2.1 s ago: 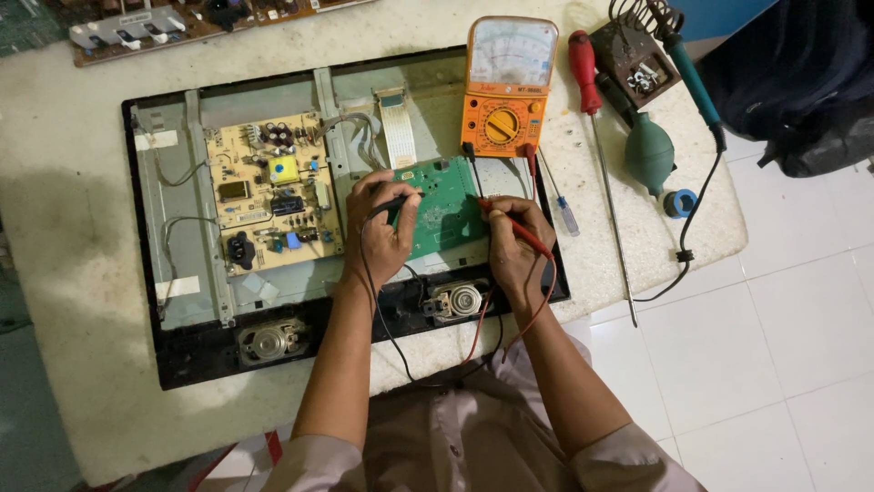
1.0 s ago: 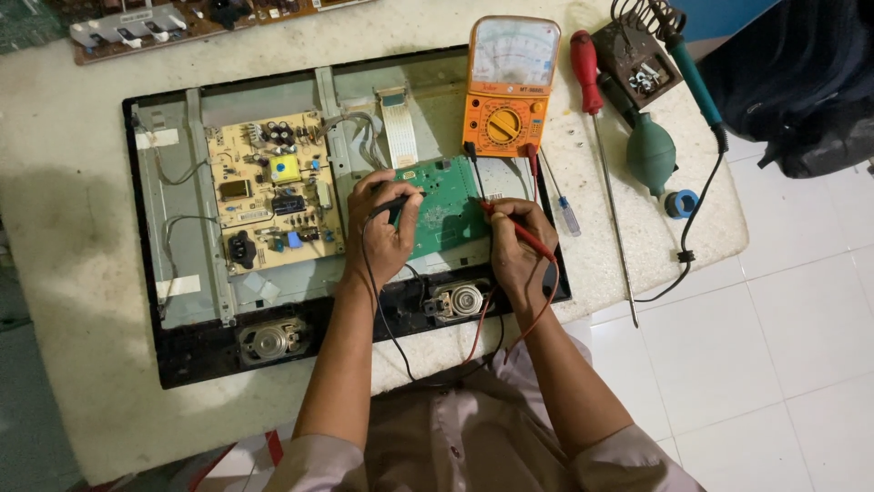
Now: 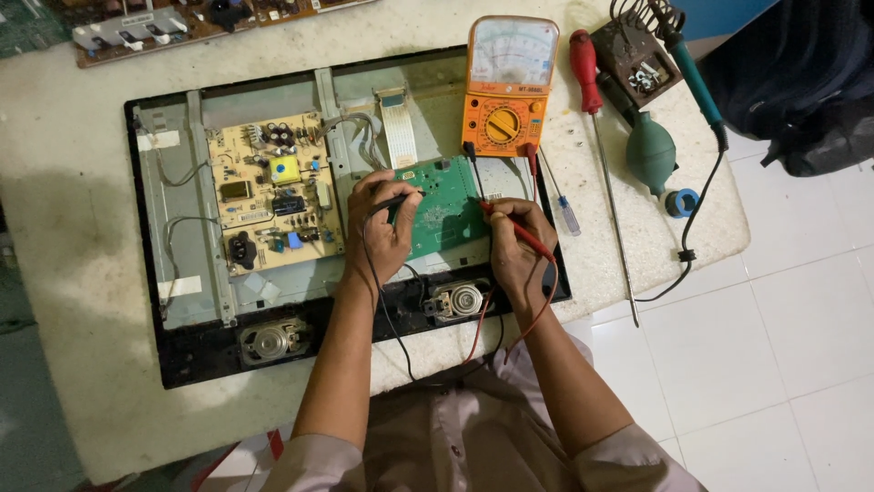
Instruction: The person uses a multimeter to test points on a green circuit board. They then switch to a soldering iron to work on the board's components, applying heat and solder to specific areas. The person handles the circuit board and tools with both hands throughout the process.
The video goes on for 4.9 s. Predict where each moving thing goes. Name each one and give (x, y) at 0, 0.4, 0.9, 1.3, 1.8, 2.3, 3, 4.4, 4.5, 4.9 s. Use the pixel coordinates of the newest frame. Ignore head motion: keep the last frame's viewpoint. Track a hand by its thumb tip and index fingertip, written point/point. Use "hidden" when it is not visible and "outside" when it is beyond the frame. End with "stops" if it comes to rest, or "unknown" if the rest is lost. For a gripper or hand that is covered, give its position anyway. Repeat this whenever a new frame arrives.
right hand: (499, 212)/(499, 211) (499, 213)/(498, 211) (499, 211)/(497, 210) (502, 213)/(499, 214) (497, 215)/(494, 214) (492, 217)/(491, 215) (483, 219)/(482, 216) (508, 223)/(506, 220) stops

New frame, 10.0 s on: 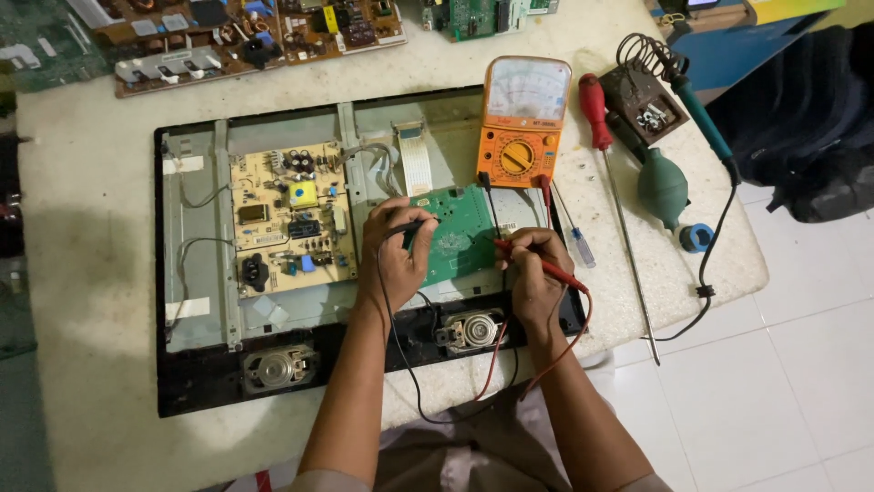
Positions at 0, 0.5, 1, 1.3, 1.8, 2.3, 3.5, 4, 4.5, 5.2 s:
red multimeter probe: (541, 265) (538, 262) (537, 262) (536, 262) (535, 260) (518, 253) (510, 255) stops
right hand: (517, 248)/(515, 247) (518, 246)/(517, 246) (516, 246)/(515, 247) (516, 249)/(514, 250) (511, 244)/(510, 243) (492, 247)/(496, 239) (488, 246)/(486, 241) stops

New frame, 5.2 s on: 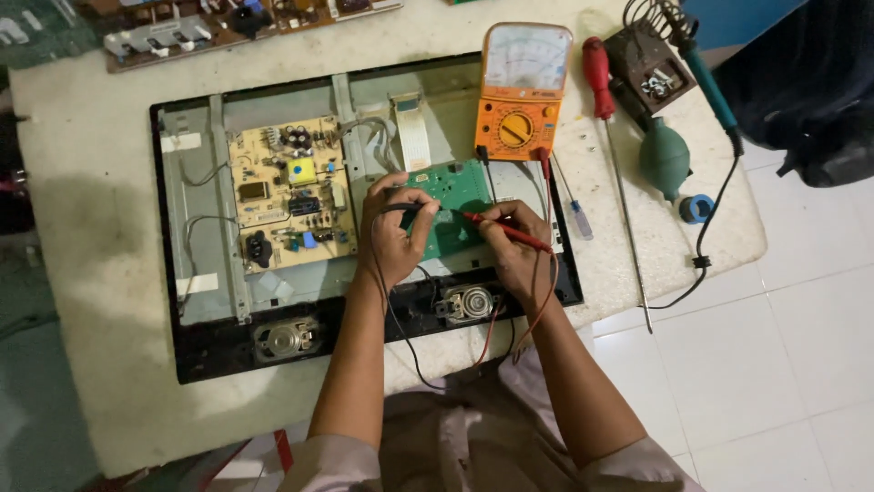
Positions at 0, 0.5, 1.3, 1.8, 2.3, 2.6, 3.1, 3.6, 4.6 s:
red multimeter probe: (508, 231) (506, 232) (510, 230) (524, 228) (479, 250) (490, 251) (495, 254) (544, 231) (532, 198)
black multimeter probe: (406, 206) (406, 207) (405, 209) (393, 204) (381, 206) (385, 208) (390, 208) (389, 202) (378, 209)
left hand: (430, 201)/(428, 208) (431, 200)/(427, 208) (431, 202)/(429, 210) (419, 194)/(419, 197) (397, 190)/(410, 190) (393, 192)/(411, 188) (393, 192)/(411, 190) (402, 186)/(416, 188) (394, 198)/(402, 191)
right hand: (486, 223)/(486, 215) (486, 223)/(486, 217) (487, 222)/(487, 216) (508, 215)/(504, 208) (482, 211)/(492, 193) (480, 213)/(494, 202) (485, 216)/(494, 204) (513, 214)/(505, 203) (748, 80)/(735, 99)

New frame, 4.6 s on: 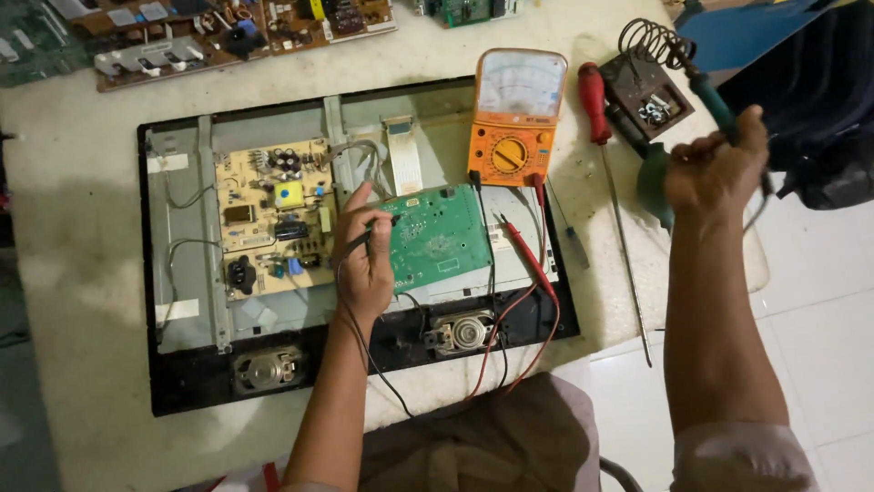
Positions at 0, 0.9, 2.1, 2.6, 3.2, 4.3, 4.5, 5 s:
black multimeter probe: (365, 236) (422, 256) hidden hidden hidden hidden hidden hidden
teal soldering iron: (716, 108) (546, 251) (542, 263) stops
left hand: (381, 225)/(391, 217) (421, 254)/(433, 242) (456, 285)/(409, 191) stops
right hand: (749, 109)/(735, 128) (559, 259)/(555, 243) (547, 261)/(541, 246) (541, 259)/(535, 242) stops

